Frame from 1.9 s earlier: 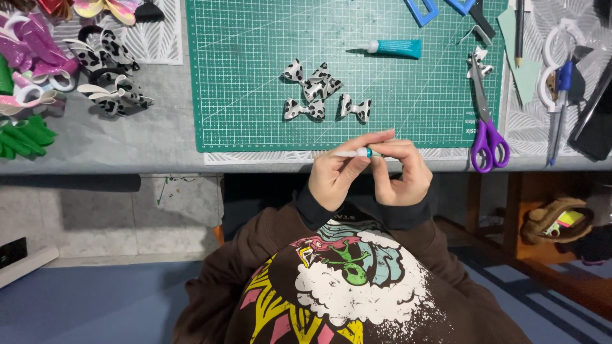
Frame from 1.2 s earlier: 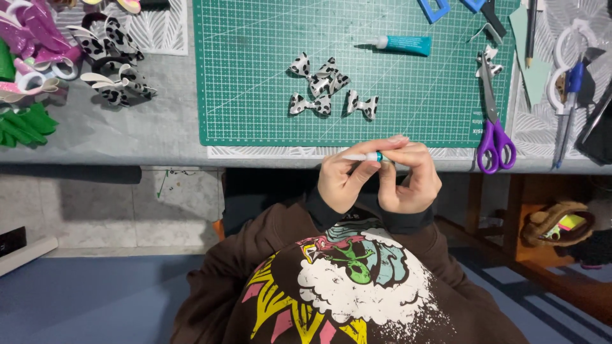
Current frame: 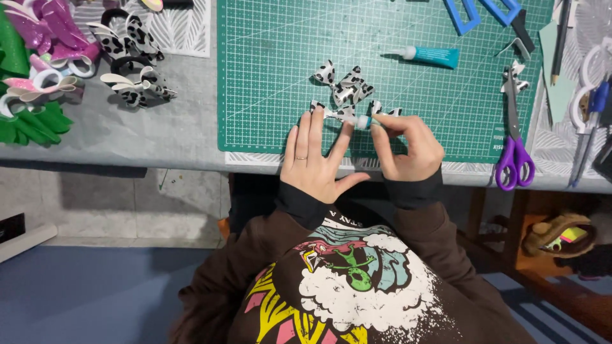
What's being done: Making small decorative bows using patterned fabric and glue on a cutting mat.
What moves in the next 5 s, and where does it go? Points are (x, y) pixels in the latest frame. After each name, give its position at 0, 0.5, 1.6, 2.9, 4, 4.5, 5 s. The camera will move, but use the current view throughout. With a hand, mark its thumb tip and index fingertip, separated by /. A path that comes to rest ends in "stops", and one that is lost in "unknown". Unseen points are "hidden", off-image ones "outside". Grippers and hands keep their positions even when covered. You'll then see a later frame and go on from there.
small rolled-up teal glue tube: (363, 122) (356, 120) (358, 119) (373, 113) (386, 130) (367, 138) (369, 137)
left hand: (368, 172)/(347, 120) (366, 174)/(352, 124) (366, 174)/(353, 122) (368, 171)/(354, 118) (373, 163)/(353, 116) (369, 147)/(376, 129) (368, 142)/(381, 127)
right hand: (378, 122)/(383, 116) (366, 122)/(372, 116) (372, 122)/(374, 115) (386, 110)/(389, 105) (398, 128)/(407, 122) (379, 139)/(385, 127) (380, 138)/(388, 131)

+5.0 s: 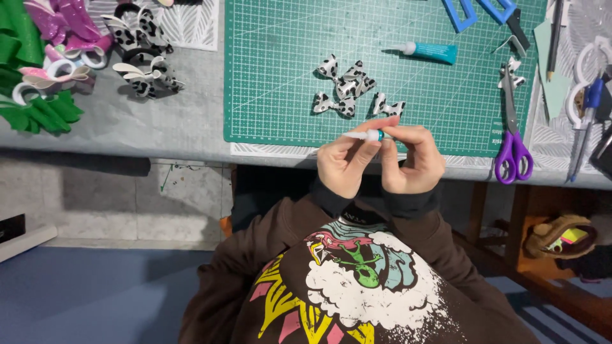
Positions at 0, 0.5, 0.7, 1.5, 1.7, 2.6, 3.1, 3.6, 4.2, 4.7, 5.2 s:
small rolled-up teal glue tube: (375, 136) (404, 120) (404, 119) (400, 116) (391, 113) (364, 112) (364, 115) (476, 88) (466, 95) stops
leopard-print bow: (335, 106) (335, 106) (335, 106) (335, 106) (335, 106) (335, 106) (335, 106) (335, 106) (335, 106) (332, 118) (363, 138)
leopard-print bow: (388, 108) (388, 108) (388, 108) (388, 108) (388, 108) (388, 108) (388, 108) (388, 108) (399, 110) (391, 125) (391, 131)
left hand: (375, 140)/(387, 125) (345, 161)/(341, 139) (343, 163)/(334, 138) (348, 164)/(336, 133) (361, 167)/(348, 134) (376, 172)/(356, 118) (376, 171)/(358, 119) (370, 173)/(356, 120) (322, 124)/(321, 83) (315, 134)/(302, 98) (345, 147)/(336, 110)
right hand: (386, 137)/(393, 130) (416, 122)/(423, 112) (414, 121)/(417, 106) (409, 118)/(414, 105) (401, 116)/(407, 104) (376, 115)/(380, 104) (382, 115)/(382, 108) (478, 95)/(492, 86) (397, 128)/(407, 103) (403, 117)/(396, 114) (382, 148)/(396, 128)

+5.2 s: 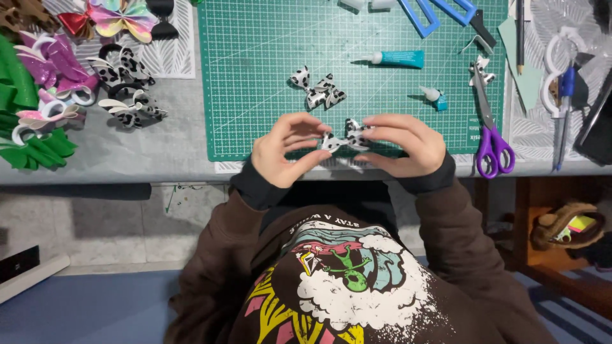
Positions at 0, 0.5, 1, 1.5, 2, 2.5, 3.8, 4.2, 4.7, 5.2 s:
leopard-print bow: (337, 143) (359, 130) (357, 129) (354, 131) (354, 131) stops
leopard-print bow: (358, 135) (366, 126) (363, 123) (360, 123) (360, 121) stops
left hand: (325, 153)/(312, 119) (349, 133)/(345, 125) (350, 129)/(340, 130) (349, 130)/(334, 132) (348, 132)/(333, 135) (349, 133)/(333, 135) (347, 133)/(330, 137) (347, 134)/(326, 137) (334, 149)/(344, 127) (339, 164)/(347, 129)
right hand: (361, 151)/(369, 131) (379, 134)/(384, 122) (373, 130)/(377, 118) (368, 132)/(374, 121) (363, 131)/(372, 122) (360, 131)/(371, 122) (367, 133)/(359, 125) (374, 141)/(358, 126) (373, 144)/(356, 128) (372, 149)/(356, 129)

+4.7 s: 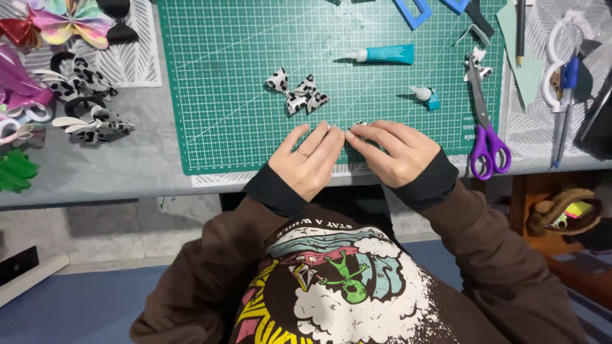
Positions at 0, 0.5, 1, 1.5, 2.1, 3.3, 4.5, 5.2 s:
left hand: (328, 155)/(338, 132) (334, 171)/(341, 134) (337, 169)/(342, 133) (338, 175)/(343, 133) (341, 178)/(344, 132) (342, 179)/(343, 136) (340, 168)/(344, 134) (340, 164)/(343, 132)
right hand: (370, 149)/(351, 133) (370, 154)/(351, 135) (368, 155)/(358, 135) (371, 156)/(357, 136) (369, 162)/(357, 136) (367, 169)/(357, 140) (360, 192)/(355, 138) (359, 187)/(355, 137)

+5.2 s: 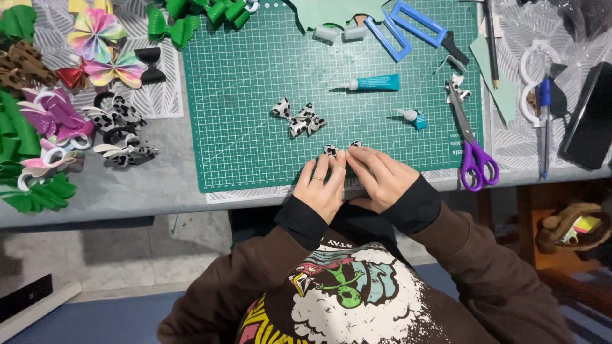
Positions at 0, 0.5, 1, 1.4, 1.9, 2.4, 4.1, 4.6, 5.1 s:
leopard-print bow: (341, 150) (341, 150) (340, 150) (333, 150) (329, 152) (328, 151) (332, 155) (331, 149) (330, 145)
leopard-print bow: (343, 149) (343, 149) (342, 149) (335, 149) (330, 151) (329, 150) (335, 154) (334, 149) (333, 145)
left hand: (337, 178)/(339, 149) (337, 177)/(339, 148) (339, 179)/(338, 150) (331, 180)/(329, 150) (325, 184)/(324, 152) (327, 188)/(325, 156) (359, 203)/(331, 156) (366, 206)/(330, 150) (371, 222)/(326, 147)
right hand: (355, 197)/(349, 153) (356, 198)/(347, 152) (355, 196)/(347, 151) (347, 197)/(339, 152) (341, 202)/(334, 154) (344, 200)/(334, 154) unknown

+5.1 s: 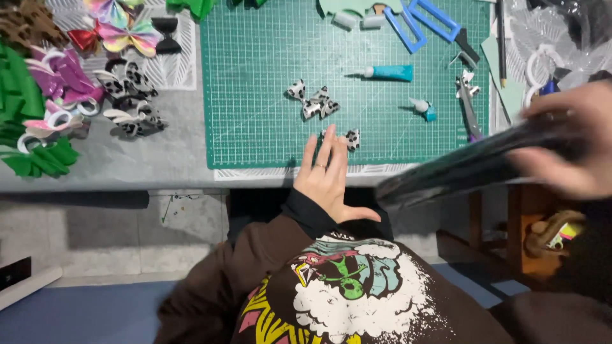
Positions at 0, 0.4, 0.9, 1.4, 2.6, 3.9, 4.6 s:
clear tube container of black hair ties: (475, 164) (379, 164) (381, 159) (381, 163) stops
left hand: (378, 218)/(338, 141) (366, 203)/(333, 144) (357, 197)/(333, 140) (358, 198)/(333, 140) (360, 198)/(334, 140) stops
right hand: (502, 164)/(497, 125) (392, 138)/(399, 117) (402, 154)/(392, 119) (423, 161)/(398, 124) (425, 140)/(419, 126) (405, 102)/(407, 88) (425, 131)/(418, 121)

